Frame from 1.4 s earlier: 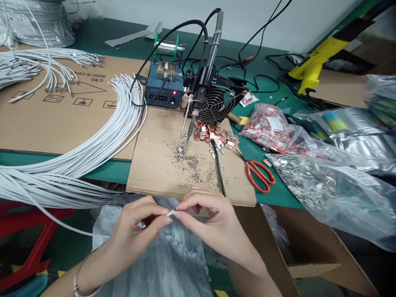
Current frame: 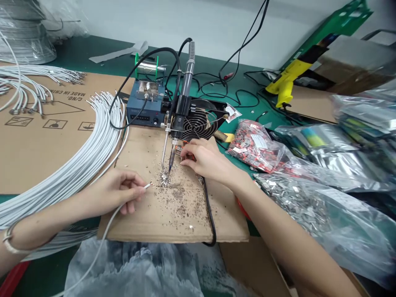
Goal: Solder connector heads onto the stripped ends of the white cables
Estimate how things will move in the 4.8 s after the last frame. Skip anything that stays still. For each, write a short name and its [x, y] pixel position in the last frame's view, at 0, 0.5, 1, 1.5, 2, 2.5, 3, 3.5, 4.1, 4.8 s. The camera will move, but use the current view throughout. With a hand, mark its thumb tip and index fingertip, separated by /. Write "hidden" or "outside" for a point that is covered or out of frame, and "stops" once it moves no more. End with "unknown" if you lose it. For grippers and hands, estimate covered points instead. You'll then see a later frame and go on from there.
white cable: [109, 224] [111, 218] [117, 210] [119, 208] [121, 208] stops
orange and silver USB connector: [181, 162] [179, 180] [172, 174] stops
left hand: [149, 189]/[145, 193] [164, 182]/[162, 185] [165, 179]/[166, 183] stops
right hand: [184, 161]/[184, 160] [178, 179]/[179, 183] [171, 174]/[171, 174] [171, 174]/[172, 173] [174, 175]/[174, 174] [173, 176]/[175, 175] [173, 176]/[174, 175] [164, 184]/[173, 177] [169, 181]/[172, 176] [172, 175]/[174, 174]

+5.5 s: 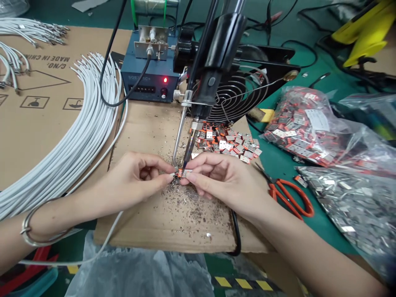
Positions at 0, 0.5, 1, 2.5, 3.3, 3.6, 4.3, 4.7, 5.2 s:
right hand: [182, 179]/[186, 170] [180, 180]/[186, 171] [184, 178]/[187, 173] [182, 182]/[187, 174] [186, 182]/[190, 176] [182, 181]/[187, 175] [183, 184]/[189, 178] [185, 185]/[191, 179] [183, 180]/[188, 176]

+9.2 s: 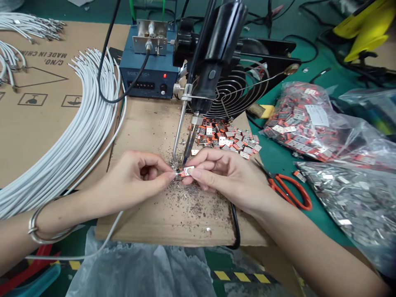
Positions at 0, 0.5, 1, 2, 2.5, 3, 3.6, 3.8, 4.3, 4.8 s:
white cable: [110, 145] [110, 145] [110, 145] [110, 145] [50, 193] hidden outside outside outside outside
left hand: [174, 176]/[174, 184] [175, 176]/[175, 183] [171, 178]/[171, 183] [132, 255]/[130, 251] [50, 197]/[56, 201] unknown

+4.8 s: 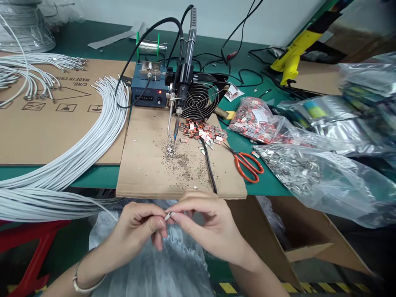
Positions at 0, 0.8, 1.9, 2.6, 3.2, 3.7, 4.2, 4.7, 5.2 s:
white cable: [107, 211] [109, 204] [106, 209] [107, 209] [108, 211] [108, 207] [110, 208] [130, 203] [137, 194]
orange and silver USB connector: hidden hidden hidden hidden hidden hidden hidden [185, 139] [187, 147]
left hand: [171, 217]/[168, 236] [167, 214]/[165, 222] [170, 218]/[168, 226] [163, 212]/[165, 225] [166, 215]/[165, 232] [169, 215]/[162, 221] [174, 214]/[163, 219] [143, 195]/[138, 201] [166, 148]/[165, 148]
right hand: [172, 212]/[165, 217] [167, 210]/[163, 207] [168, 210]/[168, 212] [167, 215]/[168, 212] [167, 211]/[173, 219] [166, 208]/[167, 208] [171, 207]/[177, 216] [191, 141]/[190, 142] [186, 147]/[180, 145]

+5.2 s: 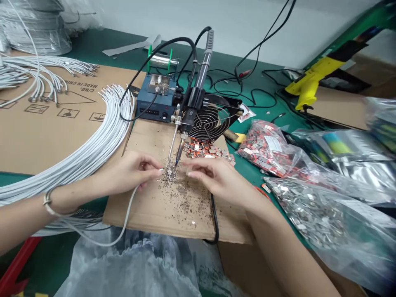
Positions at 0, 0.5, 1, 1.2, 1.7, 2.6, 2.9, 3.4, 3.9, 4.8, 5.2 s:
white cable: [128, 213] [134, 203] [134, 201] [135, 199] [135, 200] [136, 199] [135, 200] [134, 202] stops
orange and silver USB connector: [187, 172] [182, 181] [178, 170] stops
left hand: [164, 174]/[163, 172] [170, 177]/[172, 181] [170, 175]/[177, 177] [171, 175]/[176, 177] [171, 173]/[172, 177] [172, 173]/[171, 176] [171, 174]/[170, 177] [170, 173]/[164, 179] stops
right hand: [187, 172]/[181, 169] [178, 182]/[183, 182] [177, 170]/[177, 171] [176, 172]/[178, 170] [176, 169]/[178, 170] [178, 169]/[180, 170] [176, 170]/[178, 170] [176, 173]/[179, 170] stops

